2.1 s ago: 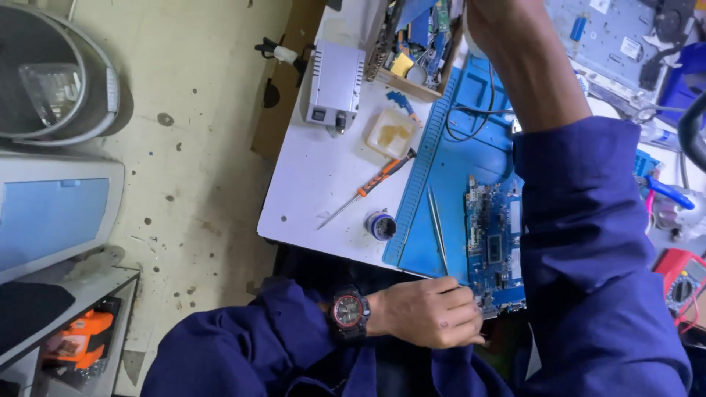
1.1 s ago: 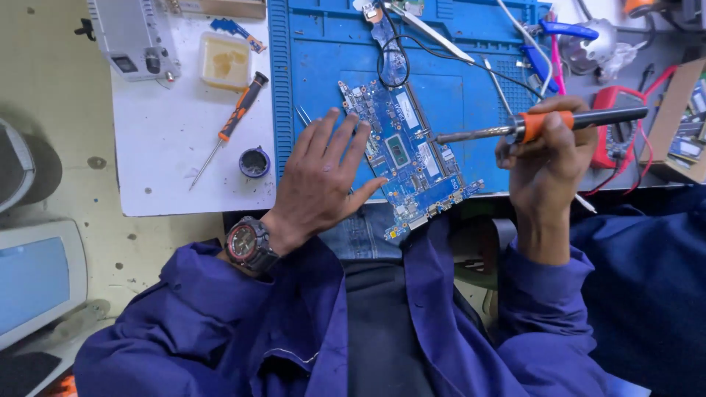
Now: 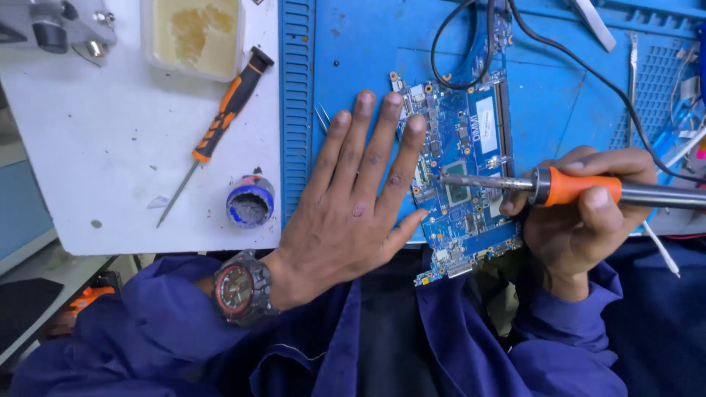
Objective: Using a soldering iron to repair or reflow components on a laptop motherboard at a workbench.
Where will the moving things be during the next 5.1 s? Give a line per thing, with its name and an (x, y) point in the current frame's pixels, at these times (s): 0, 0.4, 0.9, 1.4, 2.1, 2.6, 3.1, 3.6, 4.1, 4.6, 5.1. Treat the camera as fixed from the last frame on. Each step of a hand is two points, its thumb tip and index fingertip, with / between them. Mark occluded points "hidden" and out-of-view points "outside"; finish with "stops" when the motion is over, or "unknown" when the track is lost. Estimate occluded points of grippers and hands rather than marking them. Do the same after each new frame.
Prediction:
orange and black soldering iron: (576, 189) (564, 177) (567, 186) (566, 188) (627, 201) outside outside (542, 15) outside outside (704, 195)
left hand: (438, 210)/(422, 121) (428, 186)/(416, 119) (430, 186)/(416, 119) (430, 184)/(418, 119) (437, 203)/(418, 121) (432, 206)/(419, 118) (432, 216)/(417, 124) (426, 219)/(415, 131) (427, 220)/(413, 131) (426, 222)/(418, 134) (431, 217)/(410, 129)
right hand: (590, 185)/(579, 169) (571, 177)/(563, 168) (579, 188)/(564, 176) (578, 195)/(567, 177) (656, 211)/(619, 186) outside outside (518, 38)/outside outside outside outside/(686, 165)

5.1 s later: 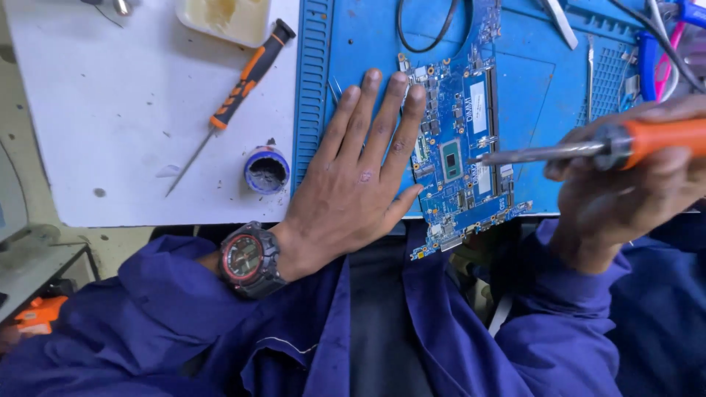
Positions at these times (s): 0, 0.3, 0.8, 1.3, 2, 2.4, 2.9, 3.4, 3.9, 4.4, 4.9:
orange and black soldering iron: (659, 140) (580, 143) (573, 148) (563, 143) (569, 134) (572, 132) (558, 128) (565, 133) (564, 135) (582, 133) (697, 83)
left hand: (432, 184)/(423, 95) (432, 177)/(423, 85) (406, 139)/(415, 85) (399, 139)/(412, 83) (399, 134)/(414, 81) (402, 137)/(414, 81) (402, 135)/(416, 81) (403, 135)/(417, 81) (403, 135)/(415, 82) (402, 135)/(414, 80) (434, 175)/(427, 75)
right hand: (666, 150)/(643, 122) (575, 138)/(586, 124) (560, 155)/(567, 140) (551, 150)/(556, 134) (565, 146)/(561, 124) (570, 138)/(561, 122) (549, 137)/(556, 122) (555, 140)/(557, 127) (553, 142)/(556, 128) (579, 140)/(570, 123) outside/(702, 73)

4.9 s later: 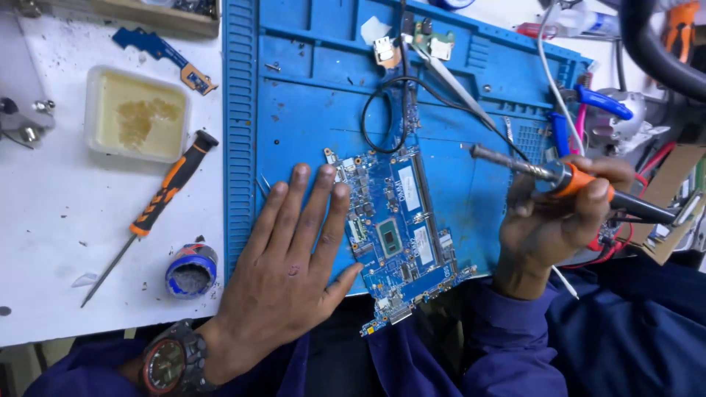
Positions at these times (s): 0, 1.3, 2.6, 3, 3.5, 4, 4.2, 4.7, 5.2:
orange and black soldering iron: (580, 183) (583, 162) (619, 199) (601, 224) (590, 184) (581, 188) (590, 184) (644, 264) (497, 264)
left hand: (369, 264)/(347, 186) (370, 269)/(354, 195) (366, 281)/(352, 205) (366, 281)/(355, 205) (366, 282)/(355, 207) (367, 282)/(356, 209) (368, 282)/(357, 208) (370, 275)/(355, 204) (369, 261)/(357, 201)
right hand: (601, 184)/(585, 173) (606, 165)/(590, 156) (665, 221)/(621, 183) (622, 238)/(629, 224) (597, 197)/(614, 186) (586, 204)/(603, 191) (598, 201)/(613, 193) (704, 284)/(655, 241) (491, 279)/(497, 247)

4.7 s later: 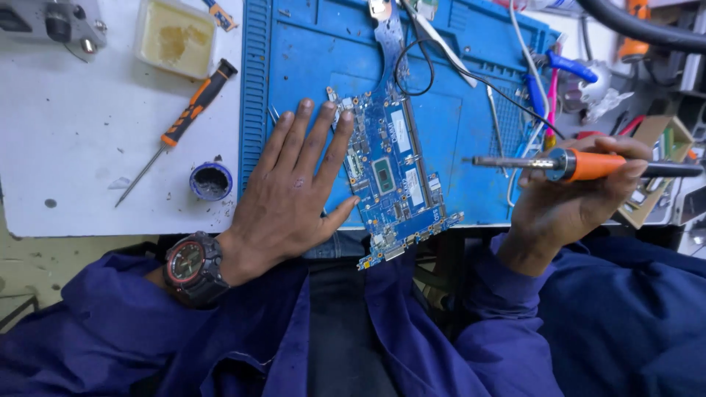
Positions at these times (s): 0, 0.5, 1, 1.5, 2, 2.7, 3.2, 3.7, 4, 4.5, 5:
orange and black soldering iron: (593, 165) (473, 177) (469, 182) (457, 168) (467, 172) (466, 158) (454, 155) (454, 153) (455, 151) (468, 151) (459, 149)
left hand: (365, 197)/(352, 117) (364, 193)/(353, 121) (363, 200)/(352, 128) (359, 170)/(344, 115) (349, 164)/(343, 116) (327, 160)/(333, 109) stops
right hand: (637, 169)/(601, 147) (467, 184)/(474, 167) (460, 186)/(463, 172) (453, 176)/(455, 162) (462, 185)/(463, 165) (459, 168)/(465, 154) (451, 167)/(451, 149) (449, 165)/(451, 148) (450, 162)/(452, 147) (464, 166)/(462, 145) (455, 165)/(454, 146)

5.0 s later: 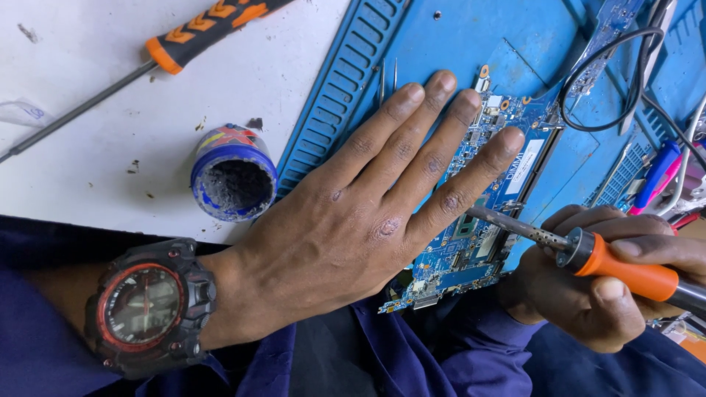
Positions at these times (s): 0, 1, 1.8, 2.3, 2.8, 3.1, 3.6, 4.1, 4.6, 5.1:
orange and black soldering iron: (628, 267) (632, 268) (637, 267) (631, 263) (638, 266) (634, 264) (644, 269) (643, 263) (697, 269) (612, 218)
left hand: (447, 209)/(513, 139) (455, 203)/(517, 135) (455, 204)/(522, 136) (456, 202)/(522, 134) (458, 203)/(523, 134) (454, 201)/(521, 134) (458, 202)/(522, 134) (459, 203)/(523, 130) (476, 214)/(530, 127) (448, 233)/(498, 141)
right hand: (610, 286)/(614, 252) (622, 289)/(606, 249) (622, 284)/(625, 251) (616, 280)/(620, 249) (622, 283)/(624, 249) (616, 278)/(619, 249) (627, 289)/(635, 253) (624, 279)/(629, 247) (688, 289)/(680, 249) (656, 298)/(625, 254)

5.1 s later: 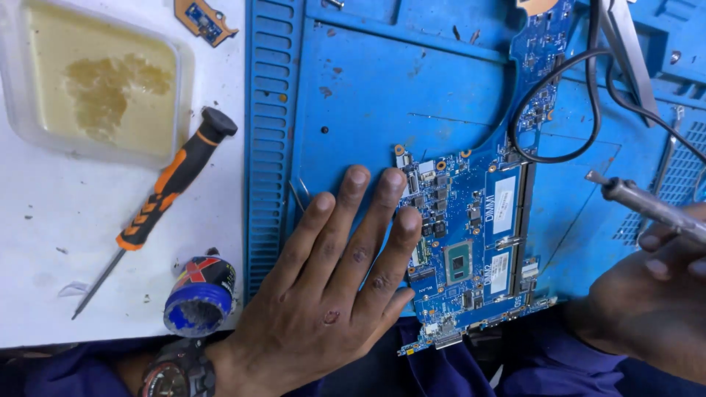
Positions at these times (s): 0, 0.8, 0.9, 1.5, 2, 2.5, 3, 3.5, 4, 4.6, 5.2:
orange and black soldering iron: (673, 219) outside outside outside (681, 181) outside outside (675, 135) (663, 114) outside (610, 324)
left hand: (426, 285)/(417, 215) (430, 318)/(433, 247) (425, 329)/(435, 273) (417, 344)/(424, 297) (414, 327)/(422, 281) (416, 328)/(425, 282) (416, 327)/(424, 279) (414, 321)/(422, 273) (414, 321)/(419, 274) (417, 320)/(419, 264) (417, 304)/(411, 231)
right hand: outside/(700, 263) outside outside unknown

